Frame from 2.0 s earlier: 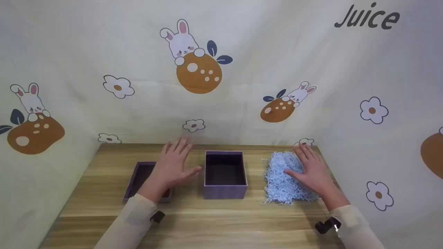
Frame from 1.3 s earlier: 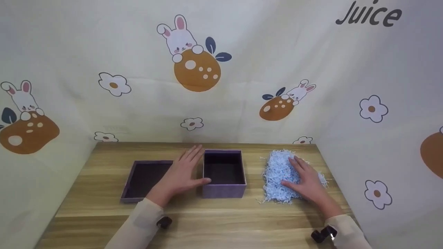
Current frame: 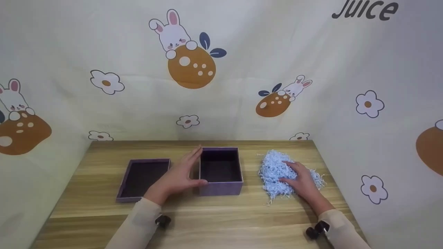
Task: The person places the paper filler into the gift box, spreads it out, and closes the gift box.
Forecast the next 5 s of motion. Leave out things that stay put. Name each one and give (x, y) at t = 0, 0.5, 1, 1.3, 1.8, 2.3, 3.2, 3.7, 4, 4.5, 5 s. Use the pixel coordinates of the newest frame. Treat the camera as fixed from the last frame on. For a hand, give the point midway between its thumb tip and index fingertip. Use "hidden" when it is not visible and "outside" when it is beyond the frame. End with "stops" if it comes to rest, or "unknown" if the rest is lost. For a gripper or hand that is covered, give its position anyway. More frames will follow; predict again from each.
light blue shredded paper filler: (281, 175) (282, 170) (279, 163) (273, 158) (263, 152) (245, 152) (222, 162) (217, 164) (215, 163) (213, 165) (215, 167)
right hand: (279, 173) (281, 168) (279, 158) (273, 154) (262, 149) (244, 150) (220, 161) (213, 165) (208, 165) (204, 167) (203, 172)

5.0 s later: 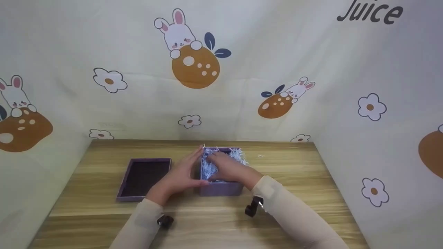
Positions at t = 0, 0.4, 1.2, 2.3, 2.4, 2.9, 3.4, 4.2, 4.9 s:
right hand: (205, 172) (210, 166) (216, 172) (259, 159) stops

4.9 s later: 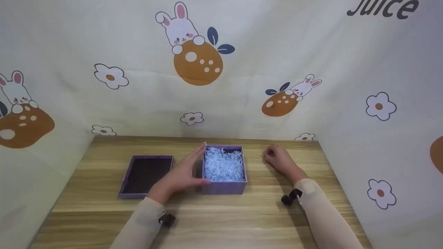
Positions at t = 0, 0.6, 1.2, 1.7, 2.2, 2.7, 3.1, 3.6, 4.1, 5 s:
light blue shredded paper filler: (224, 165) (224, 165) (224, 165) (217, 168) (217, 171) (219, 171) stops
right hand: (262, 158) (248, 152) (231, 156) (211, 160) (207, 169) (209, 165) (207, 171) (208, 171) (212, 177) (209, 179)

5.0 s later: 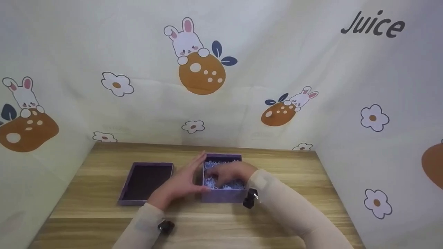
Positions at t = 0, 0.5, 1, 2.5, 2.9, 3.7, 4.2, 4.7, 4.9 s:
right hand: (208, 187) (211, 178) (209, 181) (223, 181) (223, 186) (225, 189) (216, 184) (211, 185) (216, 182)

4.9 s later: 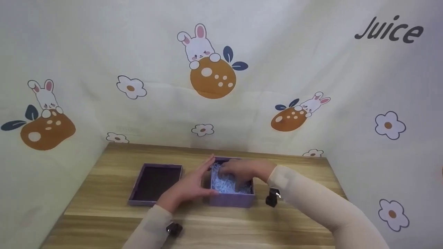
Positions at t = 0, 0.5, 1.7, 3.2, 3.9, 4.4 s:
light blue shredded paper filler: (226, 182) (227, 182) (227, 183) (227, 180) (228, 180) (239, 179)
right hand: (224, 186) (225, 185) (213, 182) (229, 187) (228, 183) (216, 175)

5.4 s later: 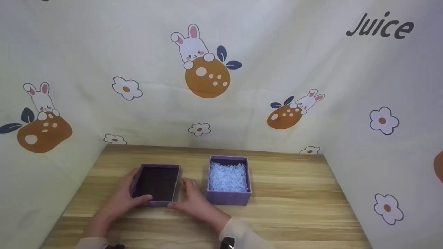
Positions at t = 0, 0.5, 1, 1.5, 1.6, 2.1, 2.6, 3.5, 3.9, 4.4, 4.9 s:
purple gift box lid: (156, 185) (155, 185) (157, 176) (165, 170) (170, 170) (198, 169) (217, 168) (236, 171) (236, 170) (238, 170) (239, 165)
left hand: (142, 184) (141, 189) (140, 182) (147, 176) (152, 175) (179, 176) (198, 173) (215, 176) (212, 176) (210, 172) (213, 169)
right hand: (172, 192) (166, 190) (166, 181) (178, 176) (183, 176) (213, 177) (232, 177) (252, 180) (252, 178) (255, 172) (254, 173)

